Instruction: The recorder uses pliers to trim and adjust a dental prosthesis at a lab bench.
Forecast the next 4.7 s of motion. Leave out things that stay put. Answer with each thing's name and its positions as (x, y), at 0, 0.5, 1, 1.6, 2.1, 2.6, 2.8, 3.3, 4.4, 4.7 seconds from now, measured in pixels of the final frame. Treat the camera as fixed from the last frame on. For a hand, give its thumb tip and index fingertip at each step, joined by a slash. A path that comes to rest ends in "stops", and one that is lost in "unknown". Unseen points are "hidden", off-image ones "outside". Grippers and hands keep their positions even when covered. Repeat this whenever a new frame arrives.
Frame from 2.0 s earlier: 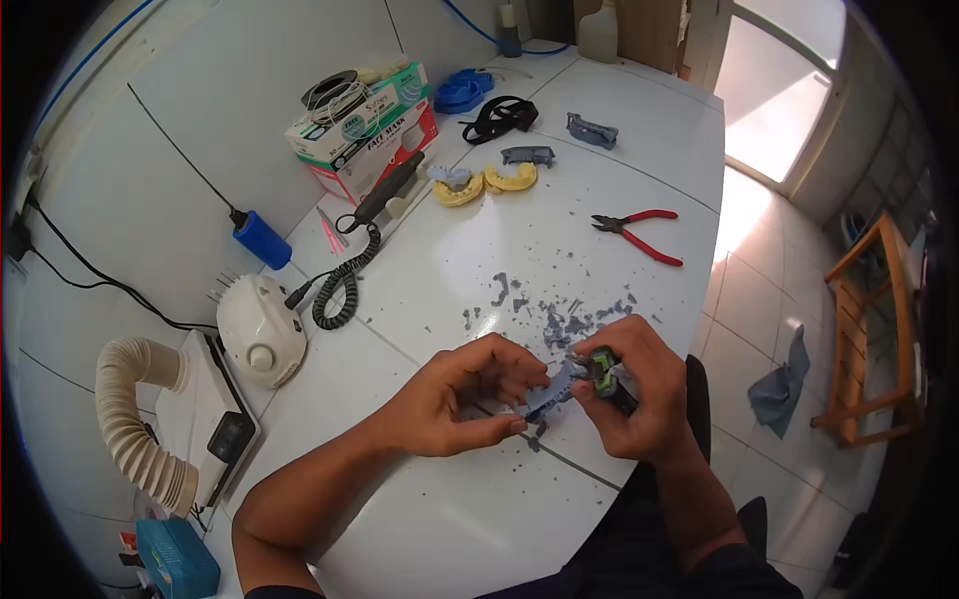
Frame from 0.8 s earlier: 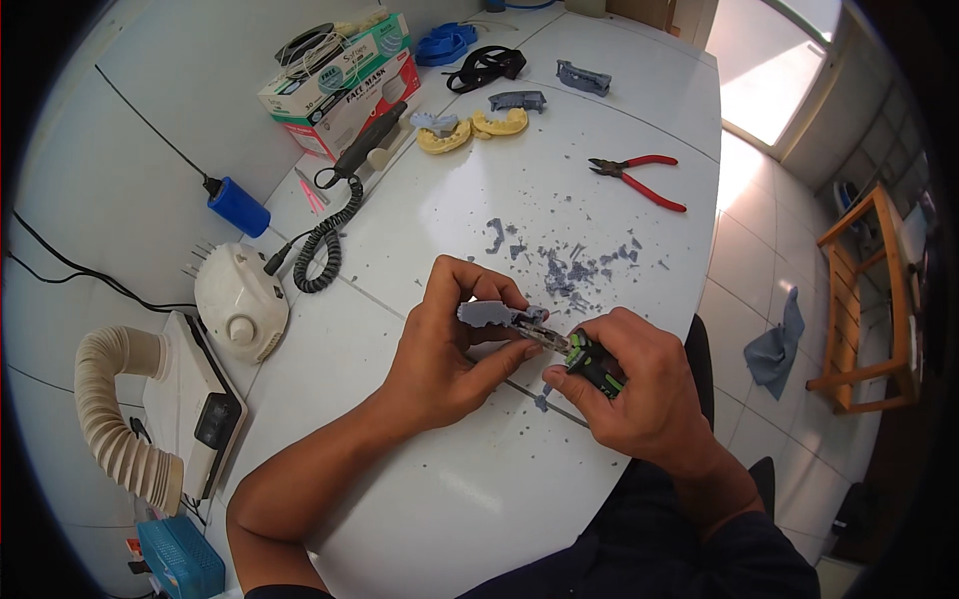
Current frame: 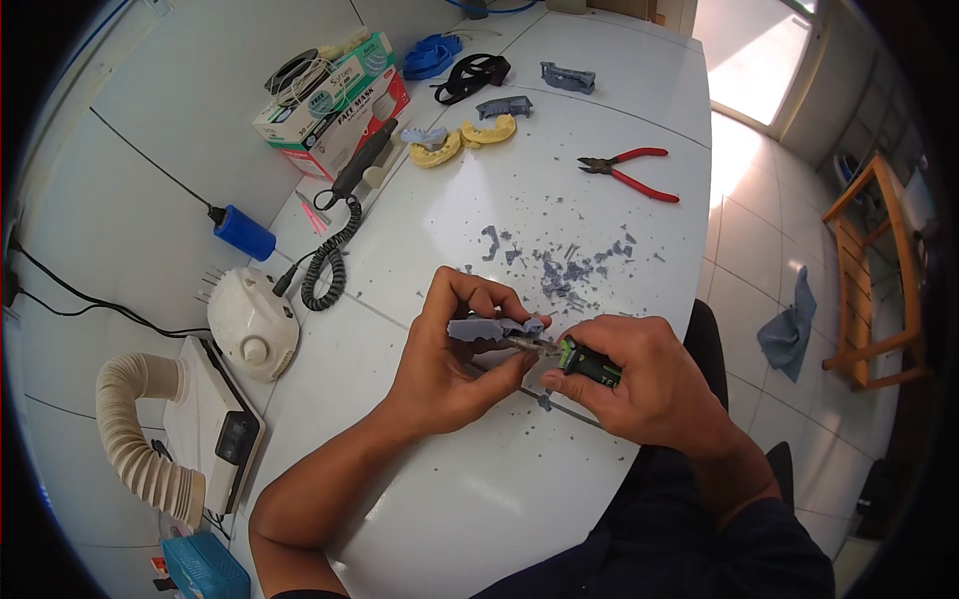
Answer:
gray printed dental model: (491, 328) (489, 333) (494, 319) (491, 318) (494, 315) (464, 296) (471, 292) (481, 292) (505, 284) (504, 287)
green and black needle-nose pliers: (577, 358) (573, 362) (583, 355) (588, 369) (586, 341) (659, 211) (640, 193) (626, 179) (605, 207) (605, 207)
red-handled cutting pliers: (620, 168) (620, 168) (620, 168) (620, 168) (620, 168) (620, 168) (620, 168) (620, 168) (634, 148) (716, 152)
left hand: (525, 360)/(488, 311) (522, 367)/(479, 311) (530, 361)/(495, 309) (470, 305)/(496, 301) (475, 296)/(488, 286) (451, 276)/(486, 252) (455, 270)/(483, 249) (463, 273)/(486, 248) (486, 277)/(494, 272) (486, 280)/(494, 273)
right hand: (547, 382)/(577, 365) (546, 383)/(579, 371) (556, 382)/(570, 354) (553, 401)/(570, 359) (549, 377)/(580, 316) (626, 233)/(653, 194) (608, 205)/(632, 179) (603, 190)/(625, 176) (665, 141)/(656, 136) (705, 169)/(679, 139)

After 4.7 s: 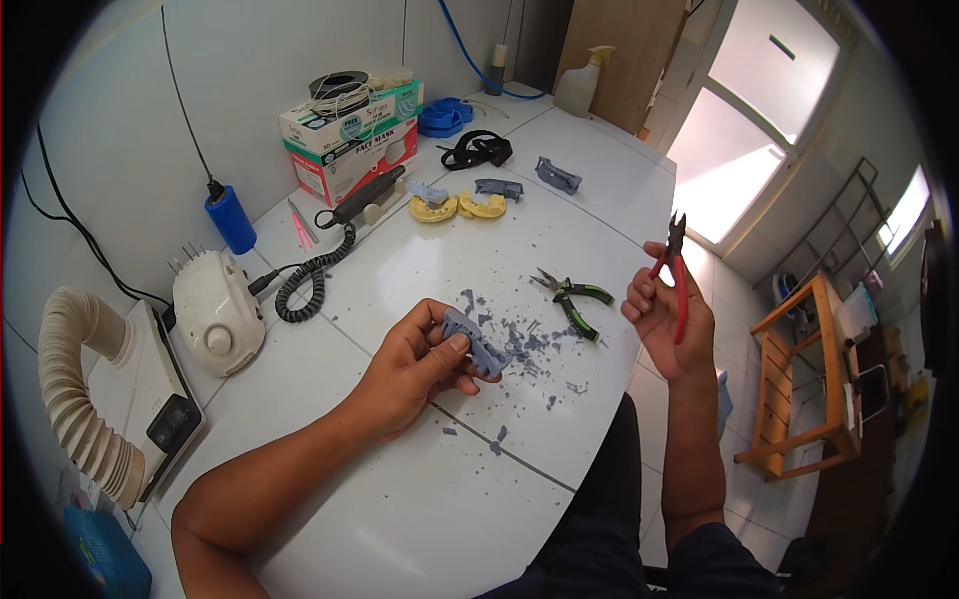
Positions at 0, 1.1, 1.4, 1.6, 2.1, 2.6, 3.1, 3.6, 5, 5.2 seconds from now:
gray printed dental model: (475, 343) (472, 345) (479, 348) (472, 346) (468, 351) (466, 358) (461, 360) (461, 359) (482, 361) (482, 361)
red-handled cutting pliers: (673, 265) (609, 377) (540, 385) (542, 370) (536, 371) (529, 373) (521, 374) (522, 377) (537, 383) (538, 382)
left hand: (463, 333)/(467, 329) (470, 349)/(456, 336) (481, 359)/(462, 343) (480, 359)/(459, 344) (472, 368)/(455, 349) (467, 372)/(460, 356) (461, 372)/(457, 357) (462, 371)/(456, 355) (478, 363)/(452, 361) (478, 366)/(454, 358)
right hand: (660, 277)/(645, 250) (596, 401)/(603, 347) (535, 413)/(540, 354) (539, 399)/(544, 340) (534, 401)/(538, 341) (523, 401)/(531, 340) (515, 406)/(517, 347) (511, 409)/(518, 355) (527, 405)/(535, 409) (528, 403)/(536, 414)

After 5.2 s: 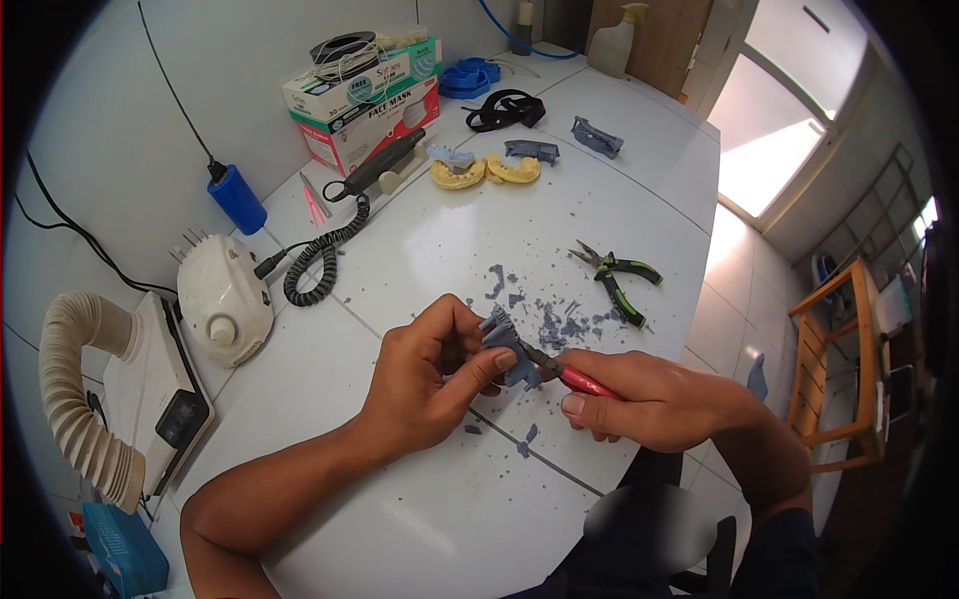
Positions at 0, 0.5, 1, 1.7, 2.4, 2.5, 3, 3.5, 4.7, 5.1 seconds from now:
left hand: (505, 355)/(478, 345) (503, 358)/(478, 350) (508, 360)/(477, 353) (506, 353)/(477, 350) (504, 354)/(485, 349) (503, 345)/(486, 340) (506, 345)/(501, 315) (513, 363)/(505, 325) (515, 370)/(509, 336) (505, 383)/(500, 349)
right hand: (560, 400)/(568, 408) (559, 399)/(562, 403) (562, 401)/(555, 411) (562, 404)/(552, 419) (565, 410)/(554, 413) (569, 413)/(555, 404) (575, 417)/(570, 369) (573, 412)/(578, 351) (574, 405)/(572, 345) (566, 412)/(567, 362)

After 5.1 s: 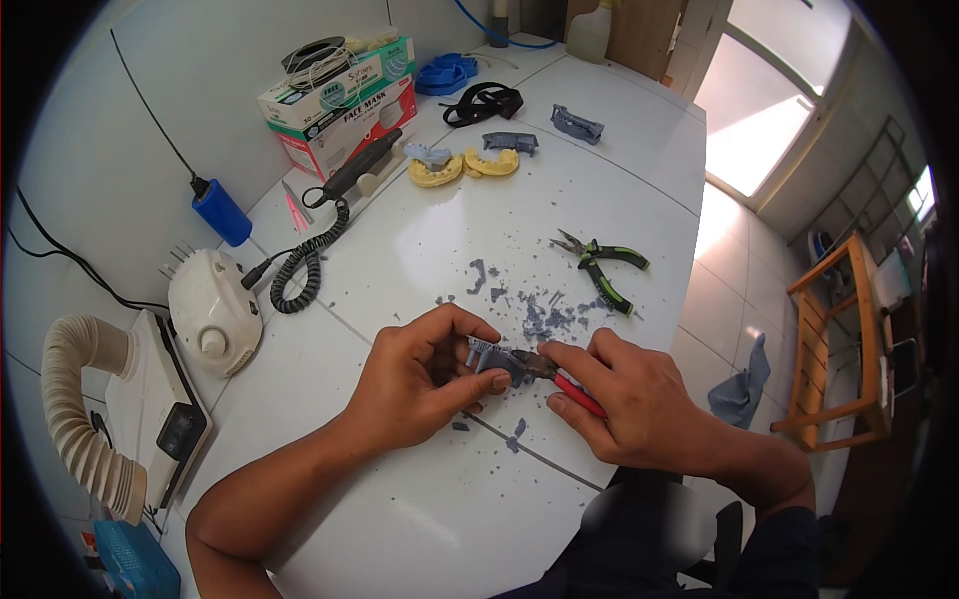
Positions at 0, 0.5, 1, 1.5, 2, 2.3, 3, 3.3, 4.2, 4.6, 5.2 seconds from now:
gray printed dental model: (498, 359) (496, 361) (497, 367) (495, 368) (497, 362) (495, 358) (494, 352) (498, 355) (494, 358) (504, 365) (507, 384)
left hand: (492, 378)/(486, 344) (495, 382)/(486, 349) (499, 380)/(492, 350) (499, 383)/(494, 350) (495, 374)/(490, 342) (490, 369)/(488, 335) (485, 363)/(494, 324) (487, 366)/(495, 328) (476, 370)/(490, 341) (488, 371)/(498, 335) (488, 383)/(500, 357)
right hand: (557, 405)/(555, 354) (554, 399)/(546, 343) (560, 404)/(544, 350) (562, 397)/(543, 346) (567, 393)/(544, 347) (582, 404)/(570, 337) (569, 409)/(561, 351) (570, 409)/(557, 354) (587, 390)/(573, 323) (581, 396)/(567, 334) (576, 399)/(558, 346)

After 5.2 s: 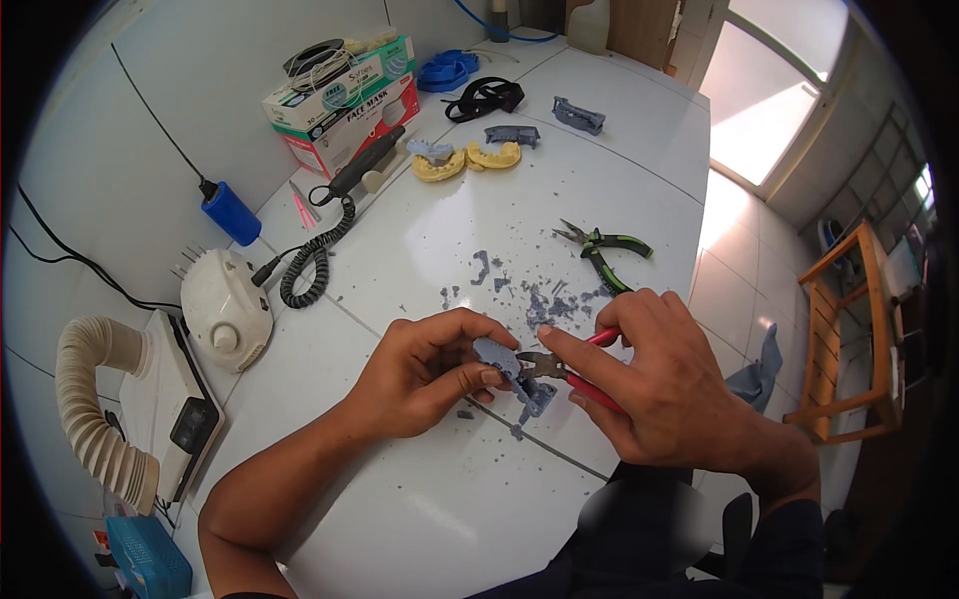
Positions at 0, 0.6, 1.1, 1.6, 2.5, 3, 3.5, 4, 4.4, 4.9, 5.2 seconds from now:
gray printed dental model: (511, 373) (511, 373) (506, 370) (504, 368) (508, 343) (503, 341) (507, 344) (511, 352) (501, 342) (496, 349) (493, 349)
red-handled cutting pliers: (575, 371) (571, 375) (576, 366) (575, 364) (581, 358) (580, 362) (576, 363) (581, 365) (570, 372) (559, 380) (555, 378)
left hand: (492, 372)/(505, 346) (494, 369)/(504, 352) (499, 364)/(506, 348) (494, 362)/(499, 346) (494, 350)/(487, 338) (492, 351)/(484, 338) (492, 353)/(491, 339) (496, 360)/(492, 350) (495, 358)/(484, 344) (492, 365)/(482, 345) (488, 365)/(483, 343)
right hand: (579, 388)/(560, 334) (574, 392)/(556, 347) (578, 383)/(548, 345) (584, 383)/(551, 338) (588, 385)/(567, 339) (583, 388)/(563, 340) (571, 388)/(554, 342) (577, 390)/(550, 353) (567, 401)/(562, 340) (557, 406)/(553, 341) (557, 402)/(547, 338)

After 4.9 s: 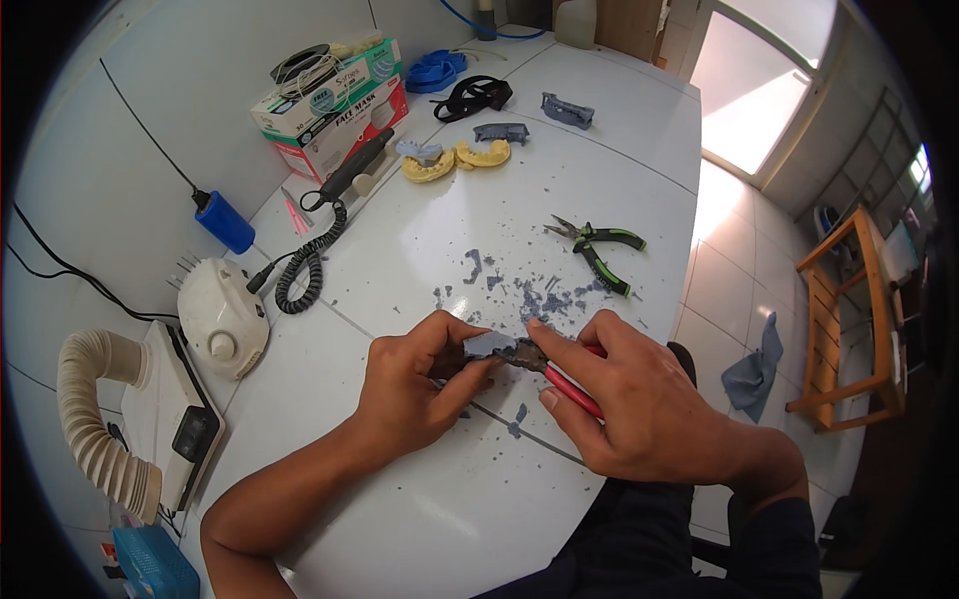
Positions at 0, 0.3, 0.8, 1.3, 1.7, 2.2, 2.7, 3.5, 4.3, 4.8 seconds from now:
left hand: (487, 364)/(477, 343) (484, 363)/(478, 341) (485, 365)/(482, 345) (490, 366)/(496, 350) (491, 368)/(492, 349) (485, 370)/(488, 349) (489, 356)/(490, 337) (487, 356)/(488, 353) stops
right hand: (554, 402)/(548, 337) (554, 398)/(541, 334) (558, 393)/(541, 339) (571, 390)/(541, 340) (558, 408)/(548, 342) (555, 406)/(543, 349) (562, 392)/(541, 340) (557, 380)/(523, 355) (560, 411)/(540, 339) (556, 417)/(543, 338)

